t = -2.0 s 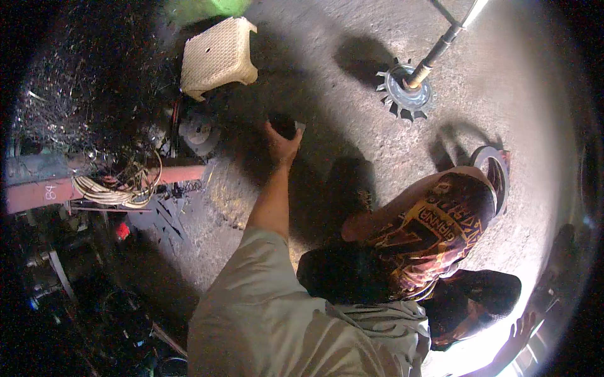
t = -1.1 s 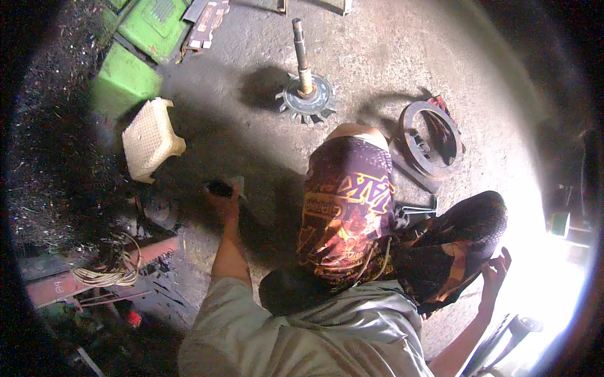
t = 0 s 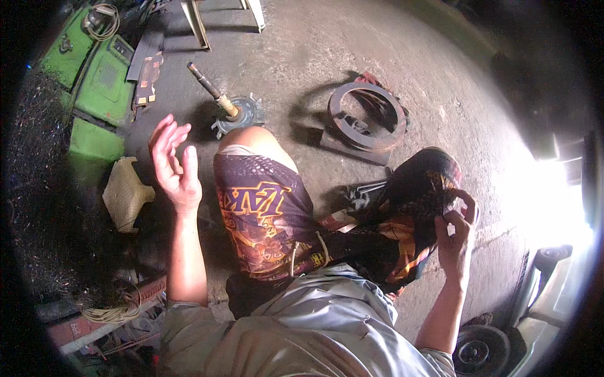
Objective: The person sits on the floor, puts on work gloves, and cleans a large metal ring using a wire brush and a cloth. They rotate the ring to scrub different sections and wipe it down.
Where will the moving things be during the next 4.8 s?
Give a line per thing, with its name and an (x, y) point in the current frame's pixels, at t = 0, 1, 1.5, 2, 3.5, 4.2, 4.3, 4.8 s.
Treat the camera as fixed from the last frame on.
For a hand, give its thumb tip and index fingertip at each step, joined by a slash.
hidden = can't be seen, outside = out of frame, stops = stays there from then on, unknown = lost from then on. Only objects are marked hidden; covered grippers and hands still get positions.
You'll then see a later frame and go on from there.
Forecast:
right hand: (440, 224)/(444, 223) (511, 138)/(517, 107) (498, 120)/(504, 100) (492, 96)/(496, 89) (411, 99)/(404, 78) (390, 94)/(384, 86) (389, 91)/(381, 86) (373, 89)/(366, 93)

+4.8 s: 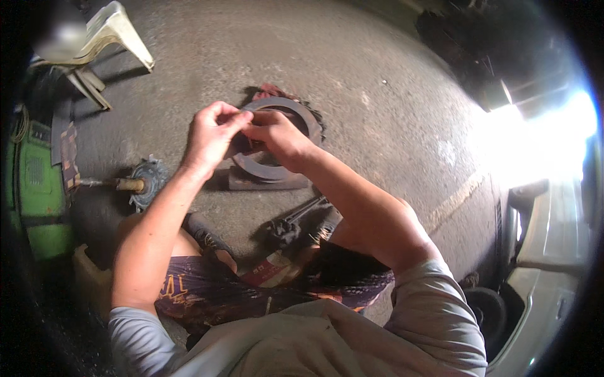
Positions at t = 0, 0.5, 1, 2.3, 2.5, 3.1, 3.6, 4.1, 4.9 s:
left hand: (250, 116)/(243, 116) (217, 105)/(218, 101) (244, 113)/(238, 116) (270, 125)/(277, 118) (265, 114)/(259, 90) (271, 121)/(285, 96) (310, 139)/(316, 128) (317, 142)/(317, 127) (314, 142)/(324, 150)
right hand: (247, 129)/(243, 134) (256, 137)/(238, 127) (249, 120)/(237, 127) (275, 103)/(269, 103) (265, 92)/(252, 95) (271, 86)/(248, 90) (265, 100)/(261, 67) (284, 71)/(299, 41) (313, 171)/(277, 112)

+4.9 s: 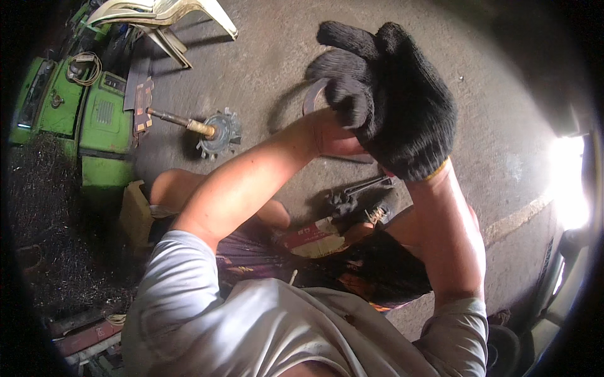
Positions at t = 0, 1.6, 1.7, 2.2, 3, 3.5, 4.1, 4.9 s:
left hand: (381, 103)/(390, 114) (334, 206)/(333, 201) (343, 175)/(347, 171) (290, 75)/(334, 77) (331, 99)/(324, 77) (300, 57)/(325, 62) (276, 50)/(310, 50) (330, 90)/(335, 82)
right hand: (369, 100)/(346, 60) (477, 35)/(448, 35) (465, 38)/(439, 29) (352, 83)/(353, 46) (372, 54)/(367, 60) (347, 64)/(343, 58) (340, 69)/(332, 62) (365, 56)/(326, 60)

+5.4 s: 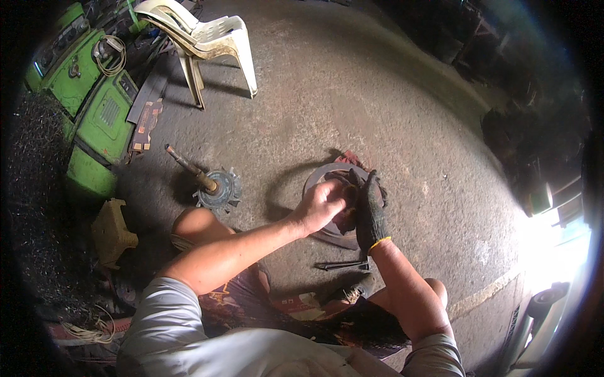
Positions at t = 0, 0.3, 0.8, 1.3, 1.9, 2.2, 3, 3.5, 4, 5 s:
left hand: (347, 198)/(351, 189) (333, 183)/(333, 179) (323, 185)/(326, 180) (327, 211)/(330, 204) (311, 168)/(323, 174) (301, 168)/(311, 164) (316, 169)/(344, 178) (309, 168)/(333, 172) (338, 195)/(350, 180) (338, 169)/(356, 173)
right hand: (364, 180)/(351, 176) (357, 179)/(356, 175) (335, 196)/(340, 190) (357, 189)/(360, 179) (336, 200)/(340, 191) (310, 216)/(312, 209) (307, 233)/(307, 226) (294, 243)/(293, 237) (309, 245)/(305, 235) (299, 240)/(298, 235)

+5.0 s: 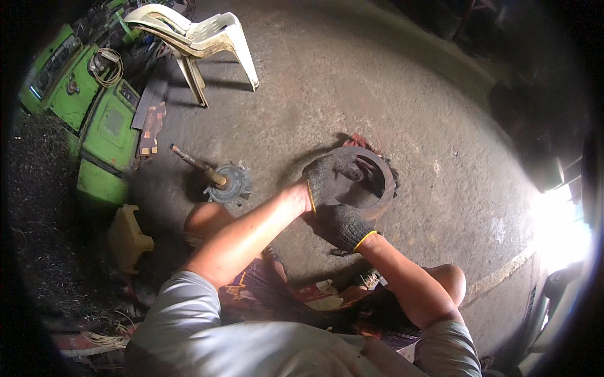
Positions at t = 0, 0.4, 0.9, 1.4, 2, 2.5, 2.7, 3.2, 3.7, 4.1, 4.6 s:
left hand: (345, 152)/(364, 154) (347, 146)/(348, 139) (354, 173)/(343, 152) (344, 198)/(343, 171) (337, 223)/(339, 192) (322, 220)/(326, 184) (327, 223)/(333, 197) (281, 136)/(308, 131) (288, 101)/(339, 101) (314, 78)/(340, 88) (343, 192)/(329, 190)
right hand: (311, 227)/(310, 222) (323, 213)/(323, 205) (321, 216)/(322, 203) (336, 210)/(334, 201) (327, 231)/(329, 217) (320, 240)/(314, 224) (322, 249)/(310, 230) (329, 182)/(330, 183) (307, 235)/(301, 223) (408, 150)/(387, 127) (400, 211)/(390, 217)

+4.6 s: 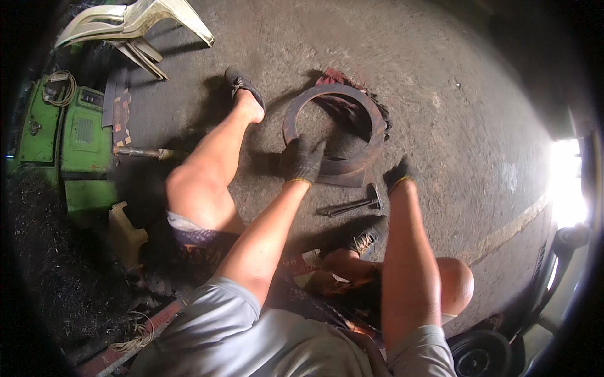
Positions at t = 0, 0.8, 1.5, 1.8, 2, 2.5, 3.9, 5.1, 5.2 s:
large metal ring: (334, 129) (335, 129) (333, 141) (335, 143) (334, 140) (333, 140) (317, 138) stops
metal chipping hammer: (351, 205) (351, 205) (351, 205) (351, 205) (351, 205) (351, 205) (365, 203) (405, 171) (398, 173)
red cloth: (344, 94) (344, 94) (344, 94) (344, 94) (343, 94) (343, 94) (312, 104) stops
left hand: (320, 142)/(305, 142) (304, 125)/(288, 126) (304, 89)/(286, 82) (333, 78)/(320, 65) (336, 79)/(328, 76) (327, 83)/(323, 80) (343, 182)/(334, 158) (323, 186)/(316, 162) (327, 192)/(316, 164)
right hand: (396, 156)/(386, 162) (373, 121)/(389, 120) (375, 133)/(381, 133) (376, 134)/(380, 135) (375, 133)/(379, 133) (372, 132)/(376, 132) (355, 199)/(360, 204) (392, 174)/(400, 176) (386, 175)/(393, 177)

